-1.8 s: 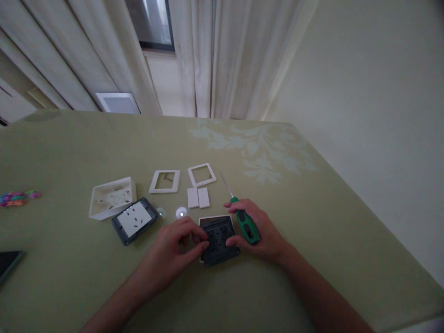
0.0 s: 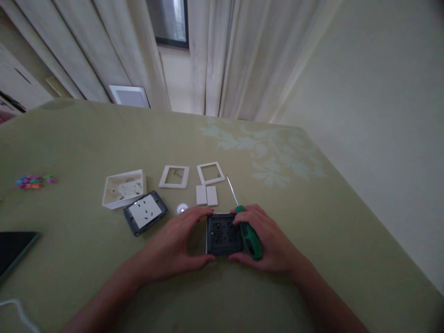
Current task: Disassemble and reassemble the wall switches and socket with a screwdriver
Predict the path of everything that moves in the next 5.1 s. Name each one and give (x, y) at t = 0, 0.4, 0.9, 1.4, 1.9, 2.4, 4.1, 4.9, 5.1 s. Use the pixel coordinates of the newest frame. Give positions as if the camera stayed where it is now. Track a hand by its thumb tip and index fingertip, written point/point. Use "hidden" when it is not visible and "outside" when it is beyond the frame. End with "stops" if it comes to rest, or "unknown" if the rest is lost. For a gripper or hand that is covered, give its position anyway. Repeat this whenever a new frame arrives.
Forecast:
green-handled screwdriver: (246, 228) (246, 228) (254, 221) (236, 205) (232, 196) (232, 197) (224, 218) (227, 229) (226, 217)
right hand: (231, 258)/(234, 226) (230, 260)/(233, 228) (240, 250)/(239, 214) (223, 184)/(236, 201) (212, 183)/(227, 197) (211, 192)/(226, 205) (219, 235)/(197, 196) (212, 235)/(201, 199) (222, 228)/(199, 189)

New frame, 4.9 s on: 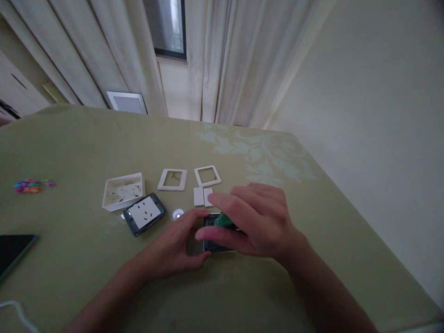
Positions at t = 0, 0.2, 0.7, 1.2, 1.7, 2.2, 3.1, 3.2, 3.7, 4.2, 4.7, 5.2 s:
green-handled screwdriver: (223, 220) (222, 210) (219, 212) (230, 220) (222, 212) (223, 212) (233, 210) (228, 208) (239, 209) (236, 207) (227, 210) (225, 215)
left hand: (206, 254)/(215, 218) (206, 253)/(214, 216) (206, 254)/(214, 216) (206, 254)/(214, 216) (205, 253)/(214, 215) (205, 253)/(214, 216) (206, 254)/(215, 216) (207, 256)/(215, 216) (214, 258)/(213, 217) (215, 255)/(213, 217) (214, 259)/(214, 217) (214, 254)/(215, 219)
right hand: (210, 226)/(200, 195) (218, 220)/(199, 186) (219, 222)/(200, 189) (215, 222)/(210, 200) (221, 221)/(201, 190) (220, 221)/(206, 191) (218, 210)/(215, 191) (220, 212)/(211, 192) (231, 196)/(230, 192) (230, 191)/(232, 193) (223, 210)/(214, 201) (227, 222)/(203, 192)

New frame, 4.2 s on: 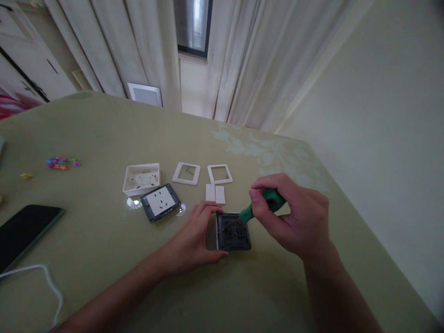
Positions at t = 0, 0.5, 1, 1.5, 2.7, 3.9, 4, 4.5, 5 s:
green-handled screwdriver: (257, 206) (251, 208) (250, 212) (254, 220) (249, 219) (249, 213) (251, 217) (250, 215) (249, 212)
right hand: (253, 191)/(254, 193) (246, 207)/(239, 197) (251, 219)/(230, 187) (242, 225)/(232, 198) (245, 222)/(229, 199) (248, 223)/(225, 188) (242, 218)/(228, 191) (240, 219)/(232, 195) (242, 216)/(227, 181)

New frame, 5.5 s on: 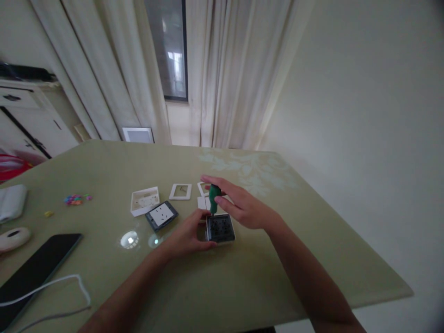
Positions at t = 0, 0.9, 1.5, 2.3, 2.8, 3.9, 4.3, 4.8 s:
green-handled screwdriver: (214, 200) (248, 197) stops
dark switch module in white box: (220, 228) (222, 239) (220, 241) (220, 241) (220, 241) (223, 243) stops
small metal screw: hidden hidden (216, 188) (212, 187) (225, 211) (234, 236) hidden hidden
left hand: (215, 246)/(213, 220) (230, 257)/(232, 227) (218, 192)/(215, 193) (216, 192)/(214, 186) (223, 207)/(221, 207) (229, 237)/(233, 240) (232, 241)/(235, 246) (235, 245)/(234, 249)
right hand: (214, 202)/(201, 184) (250, 195)/(254, 201) stops

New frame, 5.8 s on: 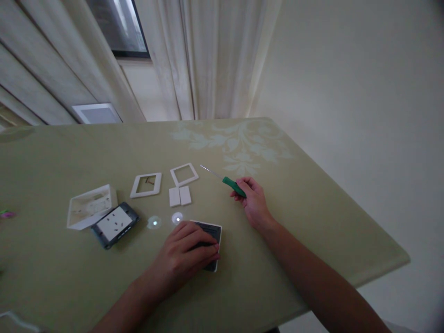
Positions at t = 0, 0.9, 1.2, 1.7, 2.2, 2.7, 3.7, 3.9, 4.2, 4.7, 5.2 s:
green-handled screwdriver: (230, 183) (230, 183) (230, 183) (230, 183) (253, 192) (202, 192) (187, 191) (177, 192) (189, 198) (184, 202) (183, 194)
dark switch module in white box: (204, 245) (204, 245) (204, 244) (204, 244) (193, 229) stops
left hand: (216, 251)/(219, 251) (210, 256)/(221, 251) (213, 258)/(223, 251) (217, 255)/(221, 241) (200, 245)/(200, 210) (201, 237)/(196, 206) stops
right hand: (236, 179)/(240, 184) (236, 179)/(239, 184) (236, 179)/(239, 184) (236, 179)/(239, 183) (253, 174)/(261, 175) (193, 175)/(199, 183) (168, 198)/(171, 193) (177, 195)/(153, 186) (176, 199)/(168, 185) (179, 200)/(165, 187) (179, 203)/(161, 181)

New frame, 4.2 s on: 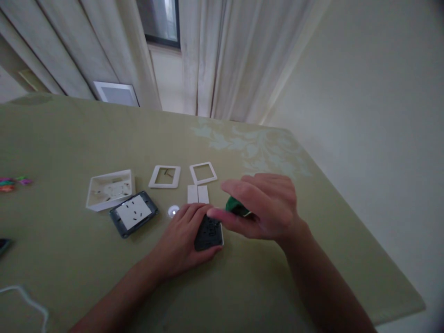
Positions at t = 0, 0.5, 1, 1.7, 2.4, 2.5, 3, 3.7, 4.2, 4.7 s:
green-handled screwdriver: (236, 207) (233, 211) (231, 202) (237, 217) (230, 204) (245, 214) (242, 205) (242, 210) (238, 200) (234, 192)
right hand: (220, 206)/(215, 190) (226, 208)/(213, 192) (225, 211)/(210, 184) (218, 214)/(224, 197) (229, 209)/(213, 182) (225, 210)/(229, 194) (229, 209)/(226, 184) (228, 209)/(230, 198) (230, 207)/(221, 185) (228, 198)/(223, 173)

